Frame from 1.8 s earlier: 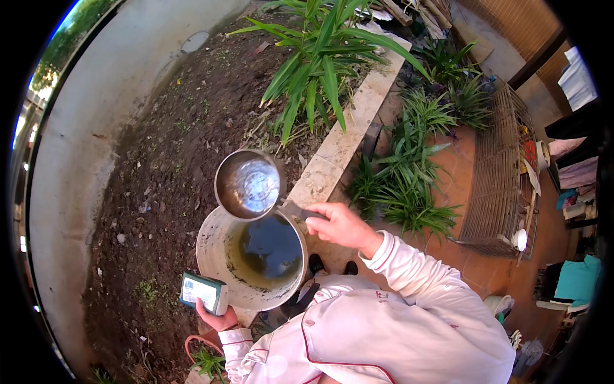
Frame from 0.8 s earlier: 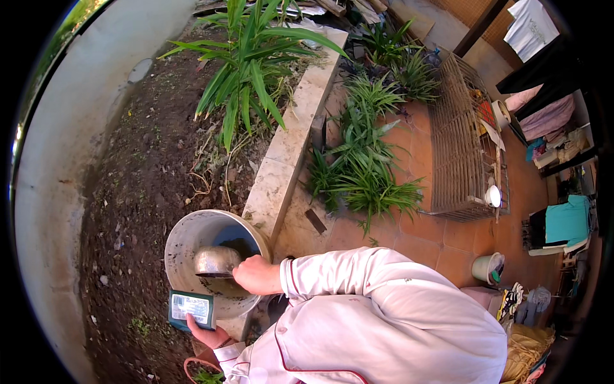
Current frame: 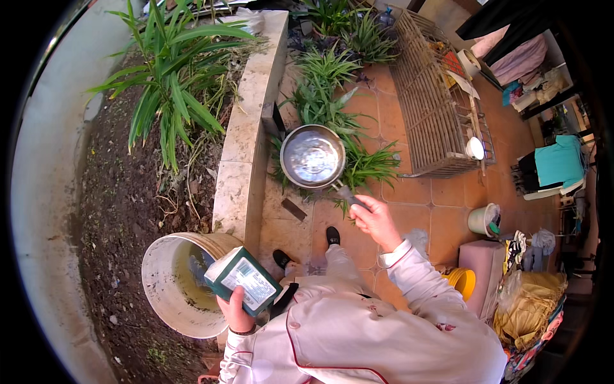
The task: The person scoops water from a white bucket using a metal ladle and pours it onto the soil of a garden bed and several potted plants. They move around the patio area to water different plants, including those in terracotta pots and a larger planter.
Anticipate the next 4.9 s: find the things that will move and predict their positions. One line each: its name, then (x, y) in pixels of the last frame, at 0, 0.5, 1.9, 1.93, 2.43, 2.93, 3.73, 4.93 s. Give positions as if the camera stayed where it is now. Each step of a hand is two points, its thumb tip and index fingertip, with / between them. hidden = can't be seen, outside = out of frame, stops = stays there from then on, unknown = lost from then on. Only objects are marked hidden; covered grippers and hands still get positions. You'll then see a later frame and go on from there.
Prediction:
metal ladle: (313, 157) (381, 164) (333, 156) (329, 156) (306, 153) (299, 155) (344, 99) (299, 110)
dark green box with white label: (244, 282) (292, 261) (232, 269) (231, 269) (221, 277) (250, 252) (347, 133) (334, 152)
left hand: (235, 287)/(230, 274) (291, 265)/(282, 257) (236, 275)/(219, 275) (235, 275)/(217, 275) (231, 285)/(206, 284) (263, 258)/(244, 250) (343, 129)/(345, 131) (333, 153)/(326, 148)
right hand: (355, 208)/(351, 200) (387, 188)/(386, 189) (347, 176)/(347, 175) (343, 175)/(343, 174) (310, 171)/(313, 170) (309, 171)/(311, 170) (351, 118)/(352, 117) (345, 126)/(338, 125)

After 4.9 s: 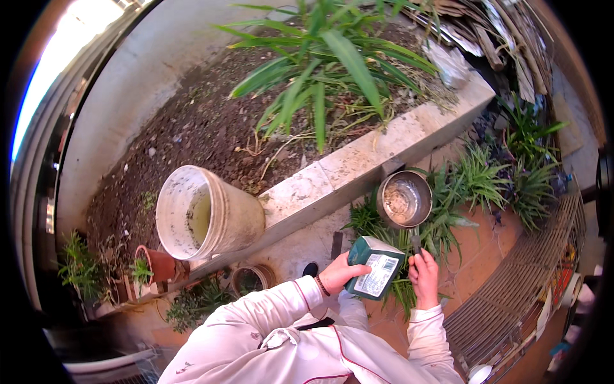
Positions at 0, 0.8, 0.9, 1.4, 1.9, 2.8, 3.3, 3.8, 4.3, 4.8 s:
metal ladle: (405, 200) (195, 205) (200, 206) (191, 215) (179, 197) (428, 316) (467, 312) (503, 276) (515, 208) (497, 184)
dark green box with white label: (374, 269) (198, 251) (200, 255) (201, 254) (197, 264) (385, 354) (436, 358) (482, 324) (514, 256) (510, 219)
left hand: (370, 269)/(376, 257) (187, 255)/(199, 241) (190, 257)/(202, 245) (192, 257)/(205, 246) (188, 265)/(198, 251) (383, 352)/(398, 345) (440, 356)/(442, 350) (485, 320)/(484, 319) (515, 252)/(514, 250) (510, 213)/(508, 217)
right hand: (418, 256)/(415, 248) (215, 218)/(219, 215) (218, 220)/(222, 217) (212, 225)/(217, 223) (211, 243)/(211, 234) (386, 355)/(395, 345) (437, 350)/(436, 342) (484, 317)/(482, 310) (512, 243)/(509, 242) (499, 207)/(497, 208)

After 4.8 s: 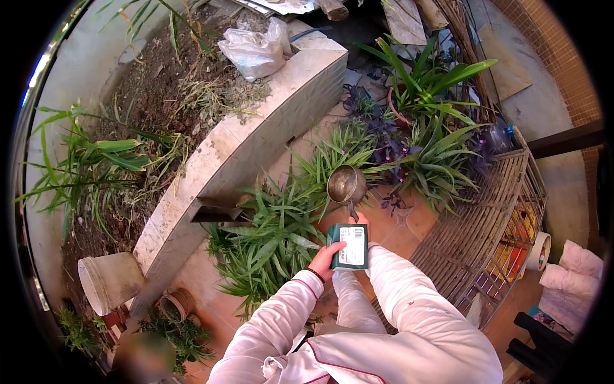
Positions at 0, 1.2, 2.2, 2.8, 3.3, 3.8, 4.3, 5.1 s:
metal ladle: (346, 185) (346, 169) (406, 128) (408, 129) (415, 102) (440, 81) (424, 76) (494, 161)
dark green box with white label: (348, 247) (335, 231) (359, 213) (382, 197) (401, 156) (413, 129) (399, 172) (425, 218)
left hand: (342, 242)/(349, 241) (332, 228)/(336, 226) (355, 210)/(358, 207) (379, 194)/(380, 193) (400, 152)/(398, 150) (413, 124)/(409, 123) (397, 167)/(395, 165) (425, 215)/(423, 211)
right hand: (351, 218)/(352, 217) (351, 202)/(354, 200) (404, 149)/(407, 149) (403, 147)/(405, 147) (412, 121)/(413, 124) (430, 95)/(430, 98) (424, 109)/(420, 108) (488, 197)/(488, 194)

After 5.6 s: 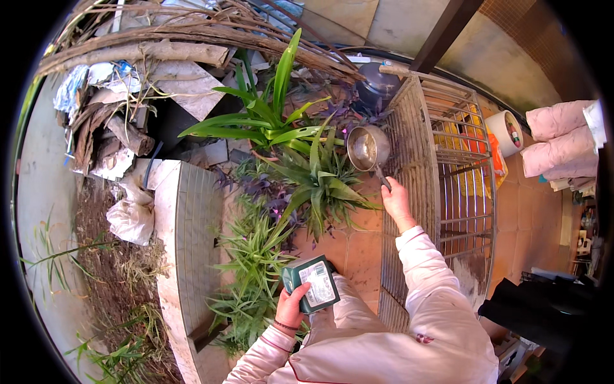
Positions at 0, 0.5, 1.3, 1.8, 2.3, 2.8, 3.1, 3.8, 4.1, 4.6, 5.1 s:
metal ladle: (368, 148) (349, 150) outside outside outside outside outside outside outside outside outside
dark green box with white label: (311, 284) (307, 296) outside outside outside outside outside outside outside outside outside
left hand: (306, 286)/(308, 276) (305, 297)/(306, 290) outside outside outside outside outside outside outside outside outside
right hand: (383, 186)/(386, 179) (372, 195)/(372, 184) outside outside outside outside outside outside outside outside outside

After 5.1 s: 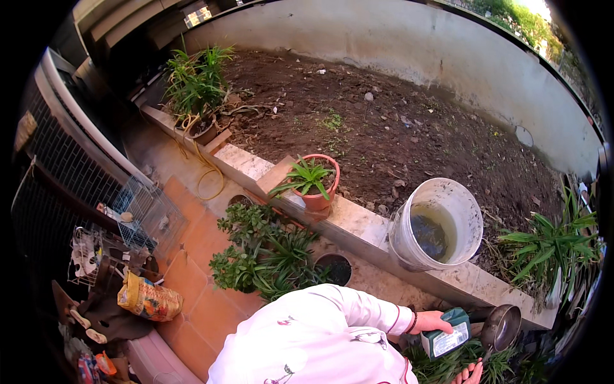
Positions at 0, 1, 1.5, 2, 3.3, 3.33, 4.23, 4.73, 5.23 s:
metal ladle: (501, 328) outside outside outside outside outside hidden hidden hidden
dark green box with white label: (446, 333) outside outside outside outside outside outside outside outside
left hand: (451, 332)/(455, 331) outside outside outside outside outside outside outside outside
right hand: (483, 363)/(477, 367) outside outside outside outside outside unknown

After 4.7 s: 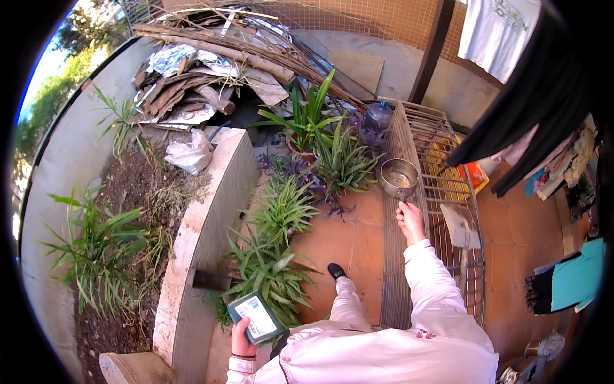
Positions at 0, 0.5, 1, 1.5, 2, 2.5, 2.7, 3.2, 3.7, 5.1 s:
metal ladle: (398, 179) (382, 123) (380, 119) (312, 142) (159, 294) outside outside (118, 365) (114, 368) hidden
dark green box with white label: (256, 319) (290, 272) (302, 273) (263, 341) outside outside outside outside outside hidden
left hand: (246, 319)/(251, 308) (285, 270)/(287, 268) (296, 271)/(299, 271) (257, 342)/(259, 333) outside outside outside outside outside unknown
right hand: (399, 202)/(401, 205) (381, 133)/(382, 135) (385, 130)/(386, 133) (335, 159)/(333, 161) (193, 289)/(191, 292) (132, 379)/(135, 382) (122, 382)/(125, 383) (121, 360)/(122, 359) (120, 362)/(120, 360) outside

